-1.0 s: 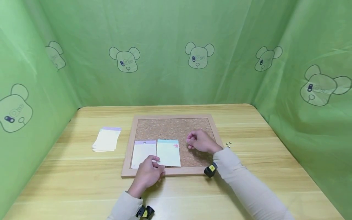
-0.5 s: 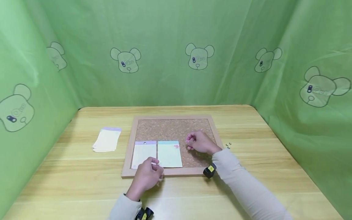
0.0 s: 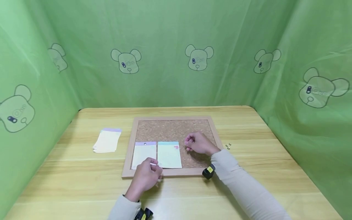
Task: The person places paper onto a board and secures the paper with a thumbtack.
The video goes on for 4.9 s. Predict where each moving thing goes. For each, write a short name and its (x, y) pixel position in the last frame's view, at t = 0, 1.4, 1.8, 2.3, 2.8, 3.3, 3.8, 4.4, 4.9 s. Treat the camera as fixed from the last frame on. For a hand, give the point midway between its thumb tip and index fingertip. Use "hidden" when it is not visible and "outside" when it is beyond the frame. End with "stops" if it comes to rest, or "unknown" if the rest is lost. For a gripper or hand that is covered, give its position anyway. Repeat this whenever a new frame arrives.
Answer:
metal thumbtack: (184, 144) (175, 143) (172, 143) (172, 139) (169, 141) (167, 142) (167, 142) (167, 142) hidden
left hand: (169, 165) (180, 173) (179, 175) (180, 173) (181, 171) (181, 173) stops
right hand: (194, 143) (184, 142) (180, 142) (180, 138) (177, 140) (176, 141) (175, 141) (177, 141) (178, 142)

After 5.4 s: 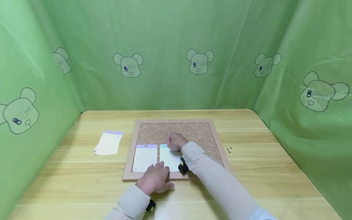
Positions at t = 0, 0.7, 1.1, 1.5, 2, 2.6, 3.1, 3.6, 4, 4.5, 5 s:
left hand: (180, 178) (179, 180) (180, 180) (180, 184) (181, 184) (181, 183) (181, 183) (181, 182) (178, 179) (175, 175) (166, 168)
right hand: (179, 144) (179, 143) (179, 143) (180, 143) (180, 145) (181, 147) (181, 146) (181, 146) (181, 146) (186, 150) (190, 154)

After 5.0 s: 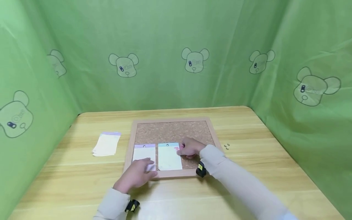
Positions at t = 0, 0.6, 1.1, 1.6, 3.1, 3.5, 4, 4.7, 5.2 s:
note paper with purple header: (107, 144) (107, 144) (107, 144) (107, 144) (108, 142) (106, 135) (110, 130) (126, 133) (141, 136)
left hand: (165, 166) (139, 153) (121, 149) (109, 147) (104, 151) (104, 144) (110, 135) (126, 130) (139, 136)
right hand: (189, 152) (199, 147) (216, 142) (230, 141) (237, 149) stops

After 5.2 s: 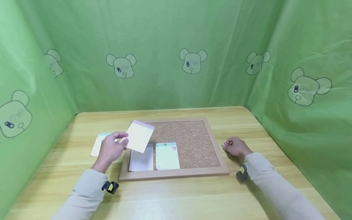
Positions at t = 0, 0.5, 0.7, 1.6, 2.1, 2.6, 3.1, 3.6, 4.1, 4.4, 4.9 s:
note paper with purple header: (139, 136) (142, 145) (147, 144) (165, 149) (172, 150) (176, 153) (181, 153) (186, 154) (190, 154) stops
metal thumbtack: hidden hidden hidden (219, 146) (215, 145) (211, 146) (207, 143) (202, 143) (199, 143) (196, 142) (193, 142)
left hand: (137, 136) (143, 140) (147, 142) (167, 149) (174, 150) (178, 153) (184, 154) (189, 156) (193, 157) (194, 156) (196, 155)
right hand: (232, 147) (232, 148) (231, 147) (227, 145) (223, 144) (220, 144) (216, 144) (211, 142) (207, 141) (205, 141) (201, 141)

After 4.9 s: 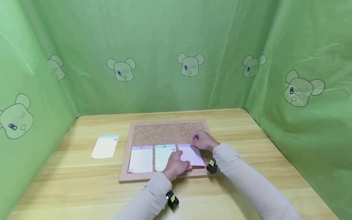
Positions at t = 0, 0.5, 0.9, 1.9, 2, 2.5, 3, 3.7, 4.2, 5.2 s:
left hand: (194, 156) (195, 155) (196, 156) (197, 156) (197, 156) (197, 155) (197, 156) (200, 160) (203, 163) (203, 163)

